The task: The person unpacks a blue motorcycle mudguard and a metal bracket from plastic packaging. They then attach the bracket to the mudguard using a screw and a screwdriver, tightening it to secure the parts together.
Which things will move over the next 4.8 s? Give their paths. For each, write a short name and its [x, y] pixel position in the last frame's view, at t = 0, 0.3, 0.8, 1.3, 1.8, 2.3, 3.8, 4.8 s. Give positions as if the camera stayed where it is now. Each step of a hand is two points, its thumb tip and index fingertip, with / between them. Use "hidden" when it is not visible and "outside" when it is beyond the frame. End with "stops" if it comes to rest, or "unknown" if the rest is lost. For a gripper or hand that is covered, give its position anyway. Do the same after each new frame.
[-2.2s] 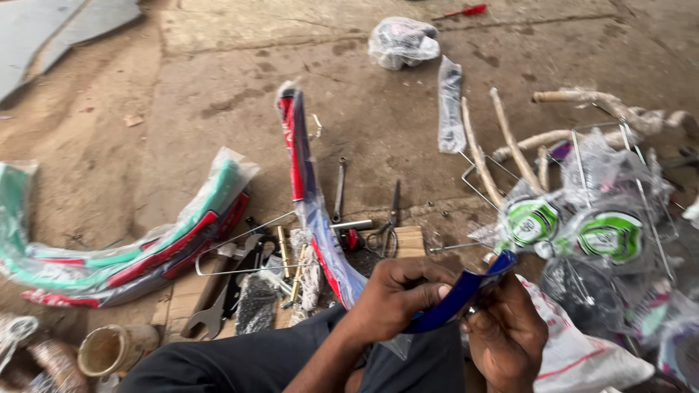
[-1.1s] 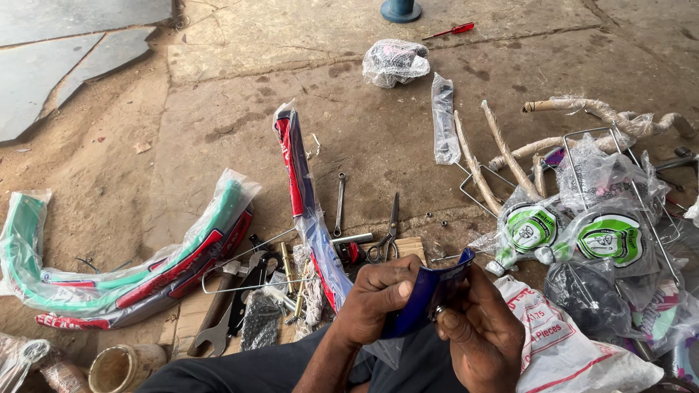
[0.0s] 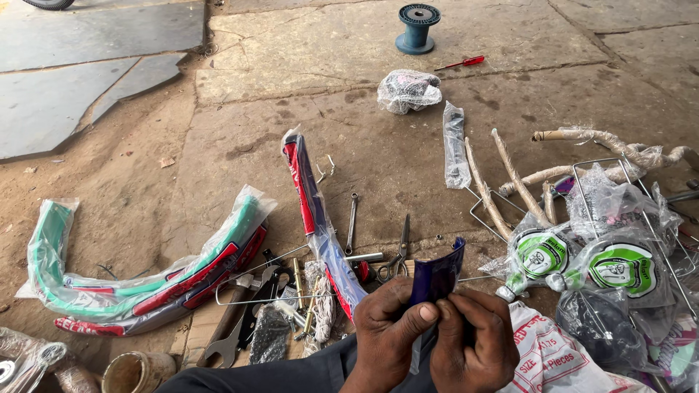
blue mudguard, partly plastic-wrapped: [355, 303] [355, 296] [348, 279] [340, 275] [338, 269] [344, 269] stops
small metal bracket with screw: [438, 303] [435, 295] hidden hidden hidden [422, 269] [427, 265] [426, 264]
left hand: [433, 308]/[434, 298] [421, 299]/[429, 289] [418, 279]/[426, 273] [404, 274]/[413, 265] [404, 274]/[412, 264] [408, 275]/[414, 264] stops
right hand: [442, 300]/[456, 297] [438, 302]/[450, 290] [432, 275]/[444, 269] [420, 271]/[432, 266] [415, 268]/[430, 264] [425, 272]/[432, 273] [428, 271]/[442, 269] [429, 270]/[439, 272]

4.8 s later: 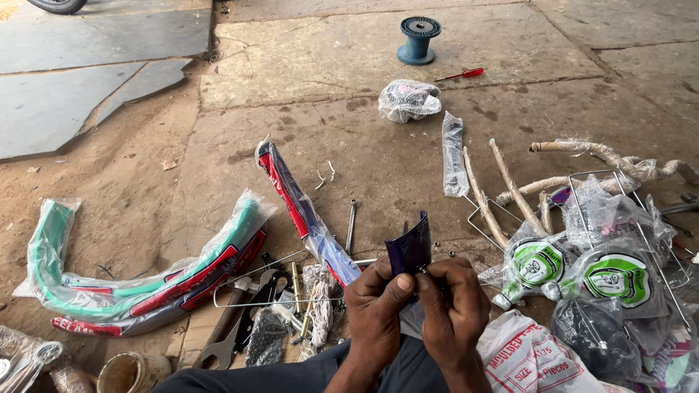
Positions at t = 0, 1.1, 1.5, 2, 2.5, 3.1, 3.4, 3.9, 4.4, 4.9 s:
blue mudguard, partly plastic-wrapped: [346, 275] [351, 280] [356, 292] [395, 244] [320, 331] [317, 328] [319, 327] [319, 325] [318, 322] [343, 324]
small metal bracket with screw: [423, 269] [425, 275] [419, 243] [413, 210] [342, 244] [319, 266] [321, 267] [320, 266] [315, 261] [335, 277]
left hand: [407, 279]/[412, 272] [419, 288]/[417, 279] [444, 277]/[427, 274] [428, 250]/[414, 229] [330, 272]/[309, 247] [321, 275]/[321, 264] [317, 275]/[322, 270] [313, 274]/[321, 270] [309, 260]/[318, 265] [334, 278]/[339, 289]
right hand: [426, 275]/[436, 277] [439, 272]/[442, 274] [398, 294]/[410, 269] [355, 285]/[358, 254] [325, 322]/[314, 308] [319, 341]/[306, 334] [319, 342]/[310, 335] [321, 342]/[312, 333] [317, 339]/[307, 332] [349, 261]/[341, 270]

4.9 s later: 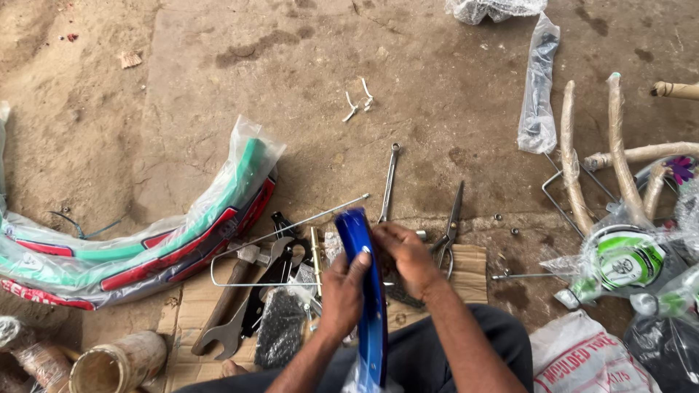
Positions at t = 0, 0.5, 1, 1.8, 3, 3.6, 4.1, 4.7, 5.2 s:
blue mudguard, partly plastic-wrapped: [372, 311] [352, 317] [353, 305] [356, 278] [351, 280] [351, 282] [362, 282] [355, 277] [353, 287]
small metal bracket with screw: [365, 251] [353, 257] [356, 263] [351, 261] [347, 259] [348, 253] [361, 251] [353, 250] [351, 250]
left hand: [365, 255]/[368, 264] [356, 259]/[346, 243] [355, 270]/[337, 236] [351, 260]/[334, 231] [343, 261]/[332, 234] [346, 254]/[331, 226] [358, 254]/[345, 228] [350, 251]/[336, 225] [352, 253]/[333, 229]
right hand: [384, 234]/[371, 240] [374, 251]/[354, 249] [380, 257]/[354, 240] [361, 246]/[350, 247] [357, 250]/[353, 256] [357, 245]/[352, 256] [370, 244]/[358, 247] [360, 247]/[352, 248] [361, 243]/[355, 247]

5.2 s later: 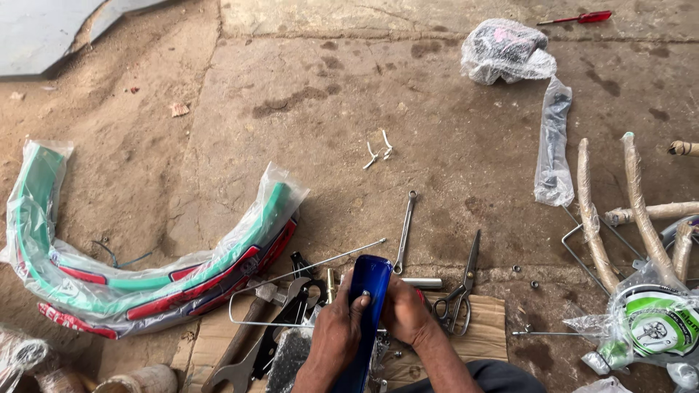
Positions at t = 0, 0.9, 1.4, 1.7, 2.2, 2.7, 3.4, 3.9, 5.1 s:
blue mudguard, partly plastic-wrapped: [365, 333] [374, 323] [382, 310] [383, 304] [380, 306] [373, 306] [368, 321] [368, 340] [365, 351]
small metal bracket with screw: [365, 294] [373, 293] [379, 289] [378, 288] [376, 289] [370, 293] stops
left hand: [366, 297]/[347, 272] [372, 296]/[356, 267] [379, 292]/[361, 264] [378, 289]/[360, 263] [374, 291]/[360, 268] [370, 298]/[348, 272] [360, 307]/[355, 305] [365, 300]/[359, 304] [367, 301]/[357, 305]
right hand: [376, 288]/[369, 291] [382, 291]/[378, 291] [393, 281]/[382, 280] [390, 279]/[380, 280] [386, 284]/[378, 286] [387, 288]/[367, 282] [380, 293]/[364, 284] [382, 299]/[364, 286] [379, 290]/[369, 292]

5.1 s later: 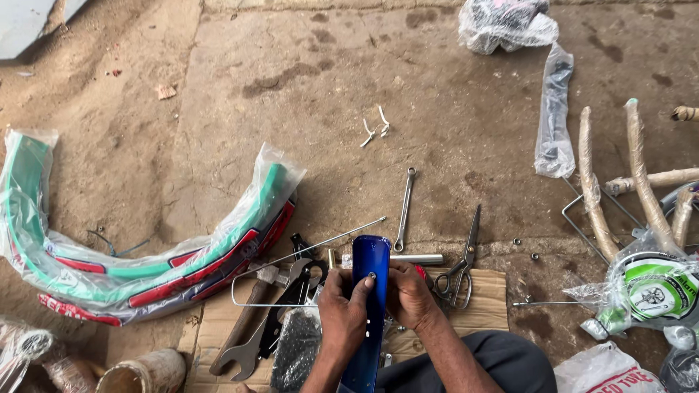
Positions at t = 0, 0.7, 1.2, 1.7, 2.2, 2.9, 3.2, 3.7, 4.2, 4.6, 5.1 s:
blue mudguard, partly plastic-wrapped: [369, 327] [367, 330] [367, 330] [365, 330] [370, 333] [370, 331] [373, 323] [366, 301] [368, 299] [368, 294] [364, 290]
left hand: [369, 279]/[360, 284] [373, 284]/[361, 286] [366, 280]/[362, 284] [369, 279]/[362, 285] [375, 282]/[364, 290] [374, 280]/[364, 290] [376, 283]/[365, 289] [366, 277]/[356, 282] [366, 279]/[358, 282] [367, 278]/[358, 280] [365, 273]/[355, 264]
right hand: [381, 268]/[371, 270] [385, 287]/[374, 271] [384, 286]/[371, 272] [383, 264]/[371, 268] [385, 263]/[375, 274] [382, 262]/[370, 270] [383, 259]/[367, 268] [374, 252]/[355, 267] [378, 256]/[359, 258] [374, 261]/[360, 260] [370, 251]/[354, 259]

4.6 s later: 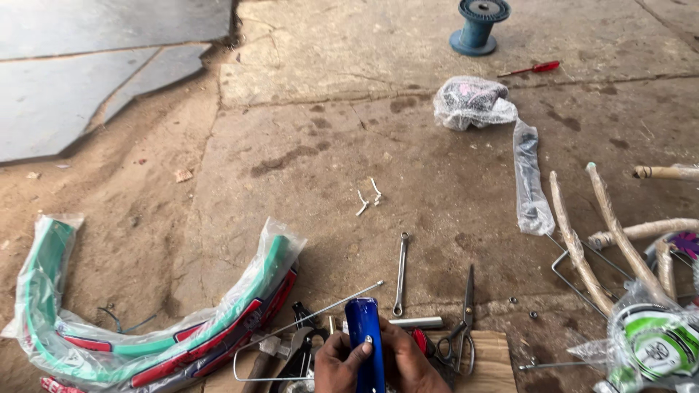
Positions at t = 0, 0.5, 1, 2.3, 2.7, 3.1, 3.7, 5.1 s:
blue mudguard, partly plastic-wrapped: [371, 362] [368, 358] [359, 381] outside outside outside outside [323, 392]
small metal bracket with screw: [368, 341] [365, 335] hidden [345, 355] [339, 361] [334, 367] [341, 360] [348, 305]
U-shaped wire mudguard stay: [235, 367] [235, 367] [235, 367] [235, 367] [235, 367] [235, 367] [338, 334] outside
left hand: [370, 345]/[361, 347] [367, 339]/[358, 331] [352, 351]/[336, 330] [346, 372]/[341, 349] outside/[340, 358] outside/[344, 371] [359, 386]/[350, 352] [354, 337]/[350, 304]
right hand: [375, 326]/[362, 325] [371, 316]/[355, 325] [355, 354]/[354, 341] [350, 370]/[339, 350] [345, 375]/[335, 355] [385, 330]/[384, 318] [407, 319]/[413, 321] [665, 355]/[606, 329]

